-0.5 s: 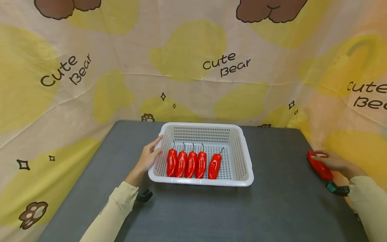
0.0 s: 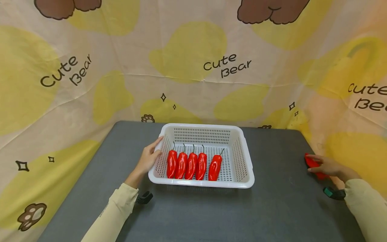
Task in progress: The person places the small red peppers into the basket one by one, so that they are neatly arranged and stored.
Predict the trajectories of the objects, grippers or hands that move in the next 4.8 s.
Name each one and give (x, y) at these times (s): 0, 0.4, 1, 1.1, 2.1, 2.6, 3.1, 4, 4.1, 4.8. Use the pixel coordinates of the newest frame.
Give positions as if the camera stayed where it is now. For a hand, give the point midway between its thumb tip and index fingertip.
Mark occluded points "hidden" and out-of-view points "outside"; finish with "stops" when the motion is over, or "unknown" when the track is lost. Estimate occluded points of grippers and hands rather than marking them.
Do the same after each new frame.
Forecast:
small red pepper: (316, 167) (313, 164) (303, 147) (302, 146) (278, 141) (280, 140) (282, 139) (285, 139) (285, 139) (272, 143)
right hand: (307, 164) (306, 165) (301, 150) (300, 148) (285, 142) (289, 135) unknown

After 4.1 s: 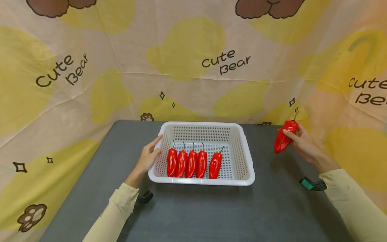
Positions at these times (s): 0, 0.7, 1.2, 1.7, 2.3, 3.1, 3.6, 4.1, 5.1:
small red pepper: (285, 136) (273, 140) (260, 143) (258, 141) (244, 144) (234, 148) (225, 158) (224, 165) (222, 166)
right hand: (284, 127) (264, 125) (257, 126) (252, 129) (239, 138) (229, 143) (220, 152) (216, 160) (216, 159)

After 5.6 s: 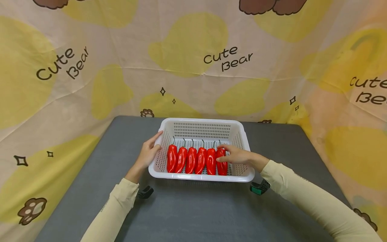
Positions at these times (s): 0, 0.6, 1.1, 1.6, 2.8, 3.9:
right hand: (215, 155) (214, 155) (214, 153) (214, 151) (214, 146) (217, 141)

